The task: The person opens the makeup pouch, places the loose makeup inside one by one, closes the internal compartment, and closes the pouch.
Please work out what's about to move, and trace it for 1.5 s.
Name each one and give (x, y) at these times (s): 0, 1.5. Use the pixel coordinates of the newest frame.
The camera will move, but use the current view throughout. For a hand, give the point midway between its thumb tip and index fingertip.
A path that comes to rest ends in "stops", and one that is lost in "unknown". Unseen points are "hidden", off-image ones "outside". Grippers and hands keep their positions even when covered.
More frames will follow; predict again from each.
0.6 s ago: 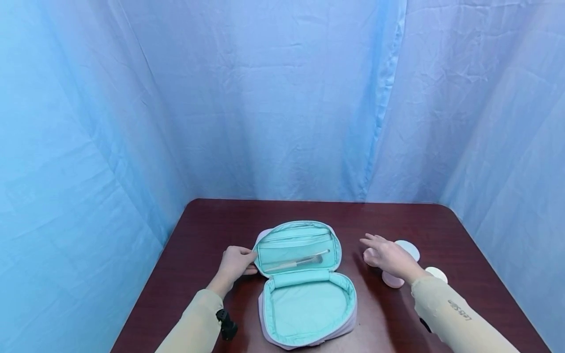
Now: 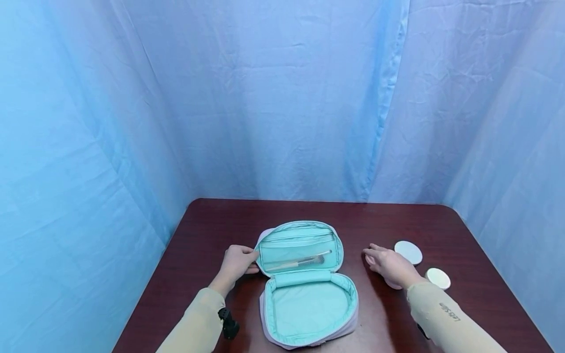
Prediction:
right hand: (367, 256) (348, 240)

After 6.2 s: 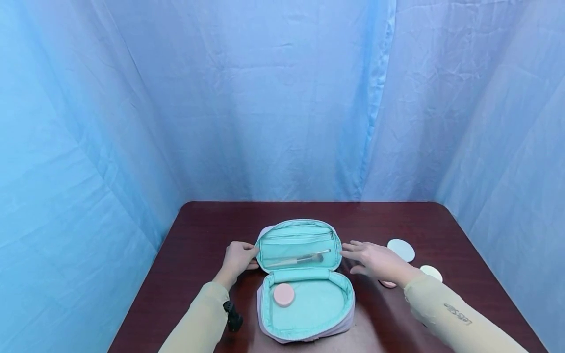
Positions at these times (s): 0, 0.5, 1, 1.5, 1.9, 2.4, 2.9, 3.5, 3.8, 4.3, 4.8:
pink round compact: (388, 279) (388, 279) (388, 279) (388, 279) (389, 277) (389, 276) (383, 274) (361, 264) (349, 263) (327, 266) (311, 278)
right hand: (347, 262) (363, 271) (372, 278) (382, 278) (385, 274) (387, 274) (381, 273) (360, 265) (347, 263) (326, 268) (310, 280)

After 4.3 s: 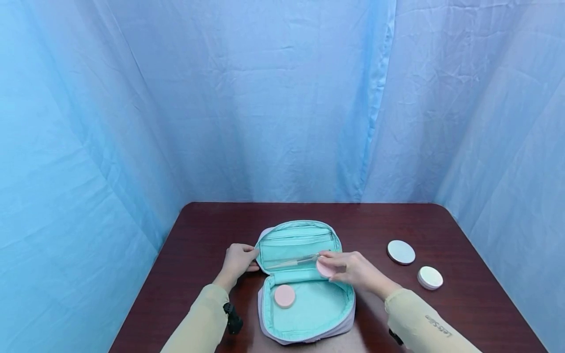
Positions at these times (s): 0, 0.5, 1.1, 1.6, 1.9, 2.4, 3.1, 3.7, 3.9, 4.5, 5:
pink round compact: (327, 267) (311, 278) (308, 289) stops
right hand: (325, 269) (309, 280) (306, 291) (305, 295) (305, 297) (306, 296) (305, 296) (306, 296) (316, 285) (364, 266) (391, 263)

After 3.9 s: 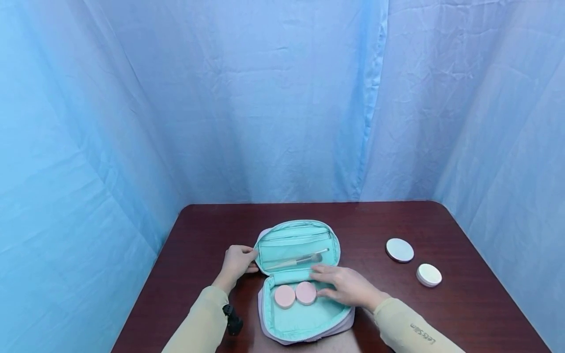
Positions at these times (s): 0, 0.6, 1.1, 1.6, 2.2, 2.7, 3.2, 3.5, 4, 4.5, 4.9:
small white patterned jar: (429, 275) (429, 275) (429, 275) (429, 275) (429, 275) (429, 275) (429, 275) (427, 274) (409, 261) (390, 255) (377, 254)
right hand: (315, 284) (363, 264) (389, 261) (409, 265) (415, 271) (422, 273) (425, 273) (422, 272) (405, 263) (386, 258) (374, 257)

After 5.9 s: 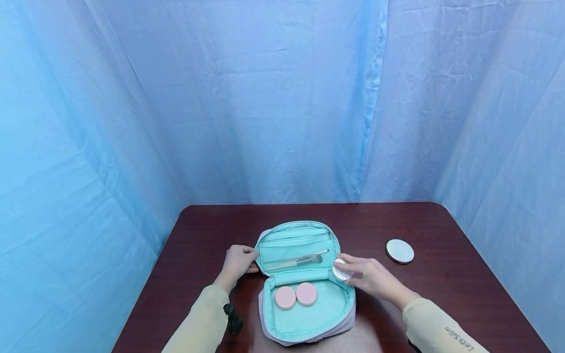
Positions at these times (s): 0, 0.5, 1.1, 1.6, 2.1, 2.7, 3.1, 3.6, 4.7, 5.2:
small white patterned jar: (343, 269) (334, 279) (329, 285) (328, 289) stops
right hand: (341, 273) (332, 282) (328, 289) (327, 293) (326, 292) (345, 267) (370, 258) (387, 257) (398, 253) (393, 253)

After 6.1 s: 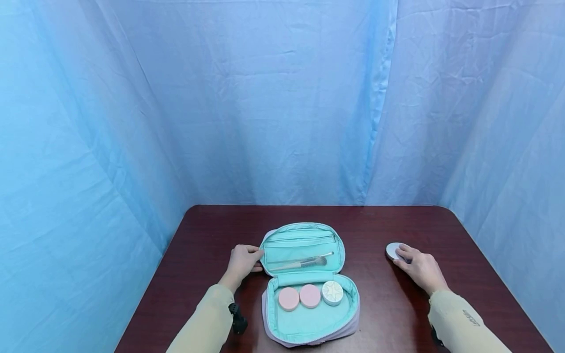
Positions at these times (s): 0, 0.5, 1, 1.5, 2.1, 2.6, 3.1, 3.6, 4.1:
large white round compact: (398, 252) (380, 244) (361, 240) (336, 248) (317, 267) (306, 286) (302, 300) (300, 310) (301, 323)
right hand: (396, 254) (379, 248) (362, 246) (338, 256) (319, 276) (311, 295) (307, 309) (304, 319) (305, 329)

